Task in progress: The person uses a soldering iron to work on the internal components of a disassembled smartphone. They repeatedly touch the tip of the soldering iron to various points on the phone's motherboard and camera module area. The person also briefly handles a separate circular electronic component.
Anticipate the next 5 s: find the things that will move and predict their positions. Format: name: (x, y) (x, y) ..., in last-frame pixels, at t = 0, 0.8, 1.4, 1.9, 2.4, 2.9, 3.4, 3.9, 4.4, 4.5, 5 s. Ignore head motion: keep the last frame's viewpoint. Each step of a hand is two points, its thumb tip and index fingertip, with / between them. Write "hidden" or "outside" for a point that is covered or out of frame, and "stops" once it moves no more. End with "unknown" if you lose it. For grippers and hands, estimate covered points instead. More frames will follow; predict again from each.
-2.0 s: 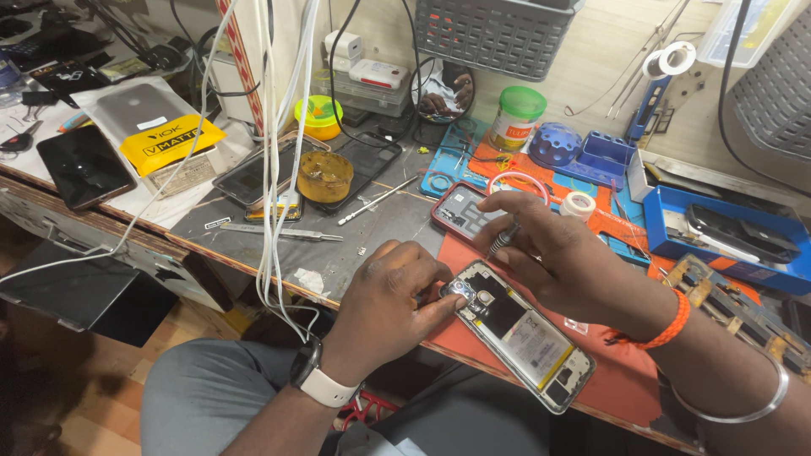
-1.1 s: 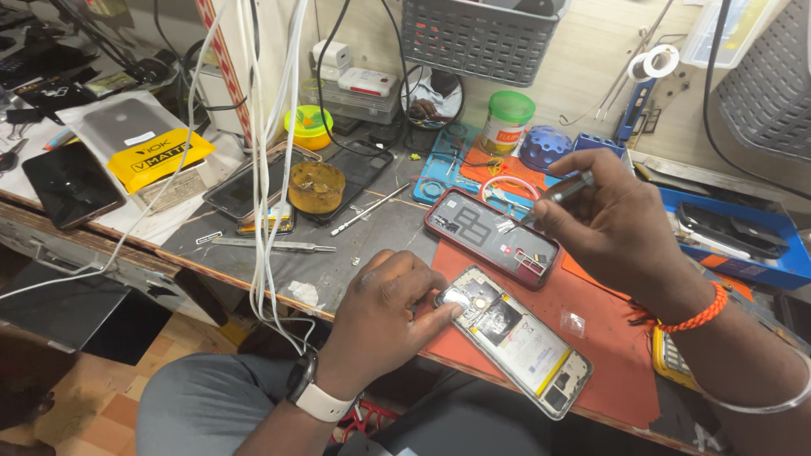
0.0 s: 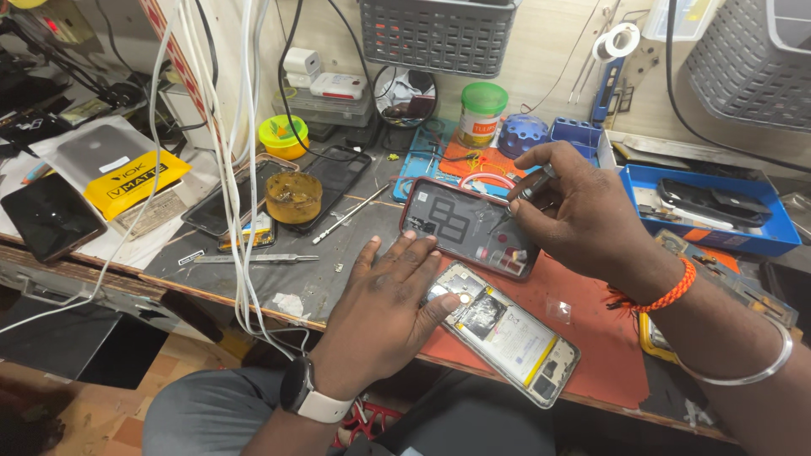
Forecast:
silver precision screwdriver: (525, 191) (518, 195) (493, 216) (526, 184) (517, 238) (531, 215) (554, 189) (562, 153) (496, 201) (486, 204) (421, 173)
red-edged phone back cover: (469, 228) (469, 228) (469, 228) (469, 228) (468, 228) (485, 185) (516, 170) (512, 167) (500, 171) stops
left hand: (456, 303)/(434, 256) (456, 307)/(431, 257) (456, 314)/(448, 264) (451, 312)/(432, 264) (458, 316)/(428, 263) (458, 319)/(428, 266) (458, 321)/(430, 269) (457, 325)/(436, 265) (458, 325)/(433, 265) (457, 324)/(432, 263) (455, 333)/(426, 264)
right hand: (518, 208)/(522, 171) (513, 213)/(517, 174) (489, 234)/(490, 199) (533, 206)/(519, 168) (502, 270)/(514, 244) (529, 235)/(543, 220) (545, 199)/(562, 192) (542, 157)/(554, 166) (501, 212)/(500, 195) (492, 216)/(489, 199) (431, 180)/(429, 165)

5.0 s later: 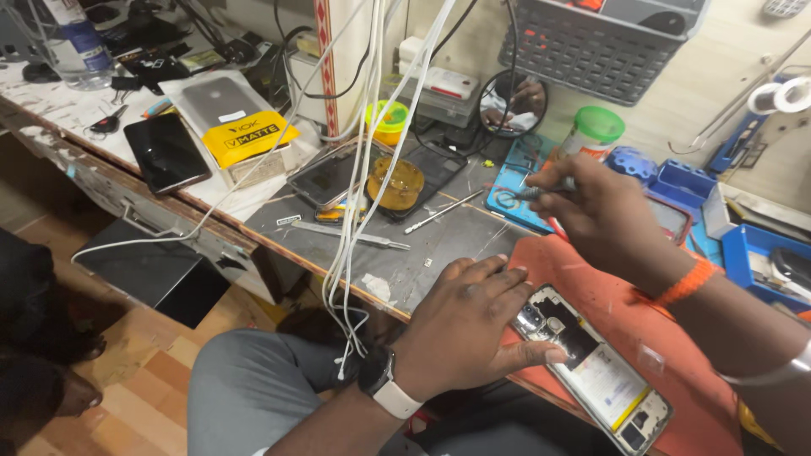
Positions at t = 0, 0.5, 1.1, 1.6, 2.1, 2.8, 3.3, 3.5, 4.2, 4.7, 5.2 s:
silver precision screwdriver: (535, 193) (527, 193) (523, 190) (569, 273) (568, 284) (577, 285) (579, 285) (579, 285) (585, 283) (596, 289) (592, 289)
left hand: (557, 365)/(525, 285) (542, 322)/(516, 272) (520, 296)/(509, 268) (511, 290)/(495, 259) (508, 288)/(503, 278) (510, 291)/(506, 281) (516, 295)/(508, 283) (516, 295)/(509, 283) (522, 302)/(515, 276) (522, 313)/(520, 273) (524, 313)/(522, 274)
right hand: (544, 201)/(544, 186) (537, 203)/(534, 192) (519, 201)/(519, 189) (592, 285)/(596, 274) (590, 299)/(591, 293) (598, 300)/(595, 292) (600, 299)/(604, 287) (600, 299)/(604, 287) (603, 297)/(612, 272) (597, 298)/(613, 259) (593, 297)/(608, 264)

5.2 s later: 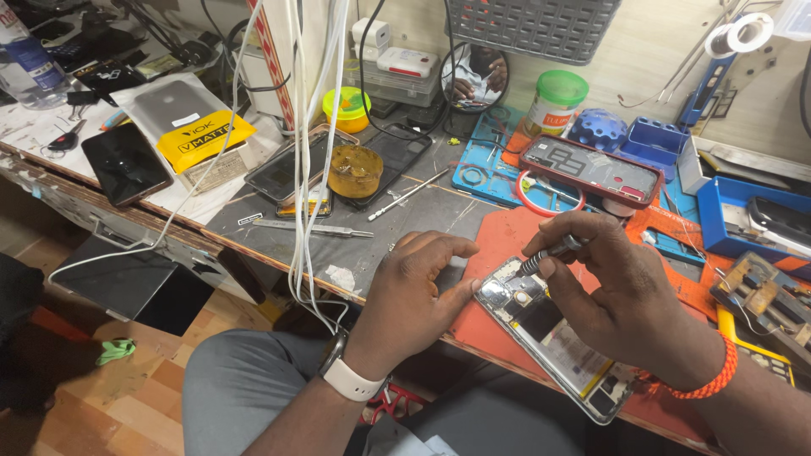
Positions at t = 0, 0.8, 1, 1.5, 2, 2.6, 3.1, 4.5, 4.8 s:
silver precision screwdriver: (540, 257) (519, 259) (525, 252) (523, 255) (526, 252) (531, 245) (532, 247) (550, 278) (545, 284)
left hand: (478, 289)/(473, 250) (479, 289)/(474, 253) (476, 284)/(472, 250) (468, 275)/(473, 248) (468, 278)/(470, 248) (469, 276)/(472, 249) (478, 284)/(473, 274) (466, 281)/(468, 257) (466, 281)/(468, 257)
right hand: (543, 266)/(552, 230) (518, 277)/(514, 208) (524, 271)/(525, 202) (517, 275)/(518, 211) (522, 275)/(526, 213) (526, 261)/(541, 217) (528, 264)/(543, 218) (537, 291)/(540, 247) (532, 303)/(537, 258)

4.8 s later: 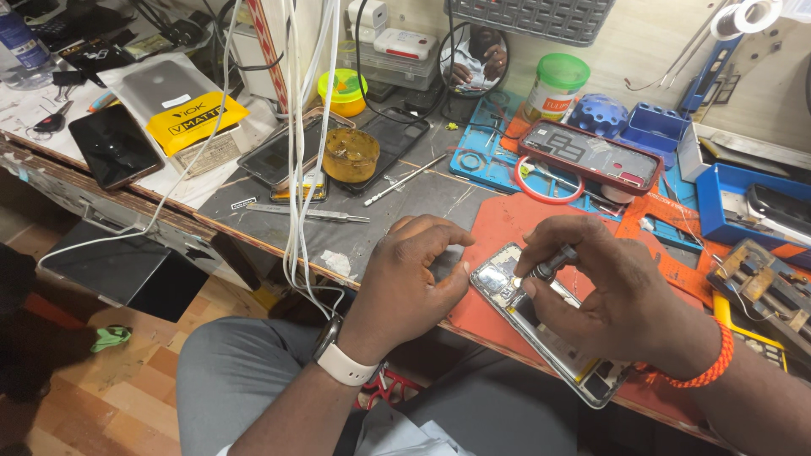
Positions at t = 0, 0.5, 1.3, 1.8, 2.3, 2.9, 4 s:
silver precision screwdriver: (545, 270) (533, 277) (534, 277) (531, 276) (547, 263) (561, 250) (552, 246)
left hand: (465, 267)/(467, 243) (466, 267)/(467, 246) (494, 311)/(485, 257) (491, 308)/(485, 259) (491, 304)/(487, 258) (489, 306)/(485, 261) (487, 320)/(500, 283)
right hand: (531, 289)/(537, 243) (525, 305)/(520, 237) (522, 308)/(514, 259) (527, 302)/(512, 256) (541, 286)/(541, 239) (552, 274)/(555, 229) (543, 266)/(552, 229)

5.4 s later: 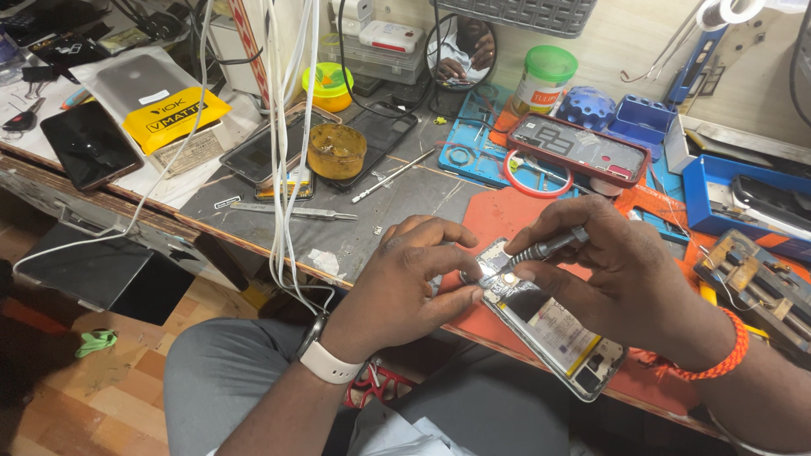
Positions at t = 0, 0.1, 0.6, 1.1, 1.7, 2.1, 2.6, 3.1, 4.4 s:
silver precision screwdriver: (539, 251) (551, 245) (554, 250) (533, 267) (533, 267) (535, 264) (539, 258) (536, 262) (576, 209)
left hand: (477, 299)/(470, 282) (476, 302)/(469, 279) (475, 301)/(466, 278) (473, 301)/(468, 276) (474, 299)/(470, 276) (474, 298)/(468, 275) (473, 300)/(468, 275) (473, 299)/(467, 275) (483, 298)/(483, 239)
right hand: (529, 270)/(538, 230) (535, 266)/(545, 226) (540, 272)/(545, 232) (525, 293)/(524, 236) (529, 289)/(524, 244) (526, 288)/(530, 244) (522, 285)/(530, 248) (521, 285)/(528, 240) (577, 226)/(589, 206)

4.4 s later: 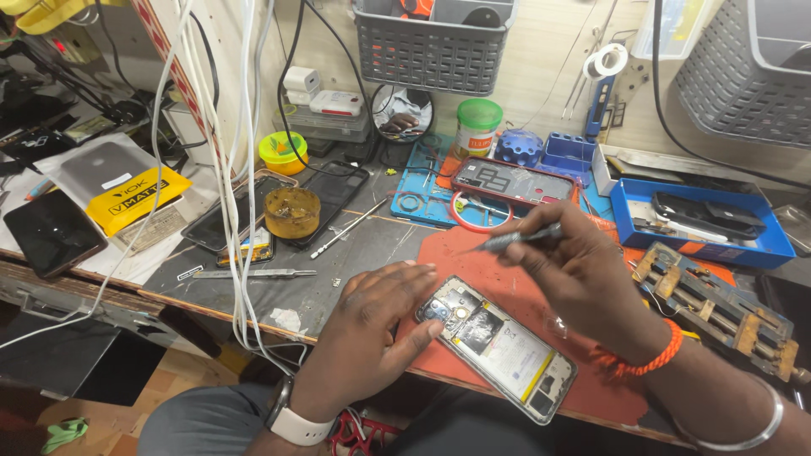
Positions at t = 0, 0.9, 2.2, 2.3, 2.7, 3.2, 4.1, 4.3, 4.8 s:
silver precision screwdriver: (509, 239) (539, 201) (595, 207) (600, 206) (605, 211) (591, 229) (557, 234) (556, 247) (566, 223)
opened smartphone with exposed battery: (497, 350) (498, 352) (498, 347) (499, 348) (499, 346) (486, 359) (485, 360) stops
left hand: (439, 331)/(433, 276) (440, 331)/(419, 267) stops
right hand: (513, 254)/(520, 235) (553, 211)/(553, 210) (596, 203)/(600, 178) (603, 203)/(605, 180) (608, 217)/(607, 201) (597, 215)/(601, 206) (572, 230)/(565, 224) (561, 245)/(552, 242) (565, 221)/(575, 212)

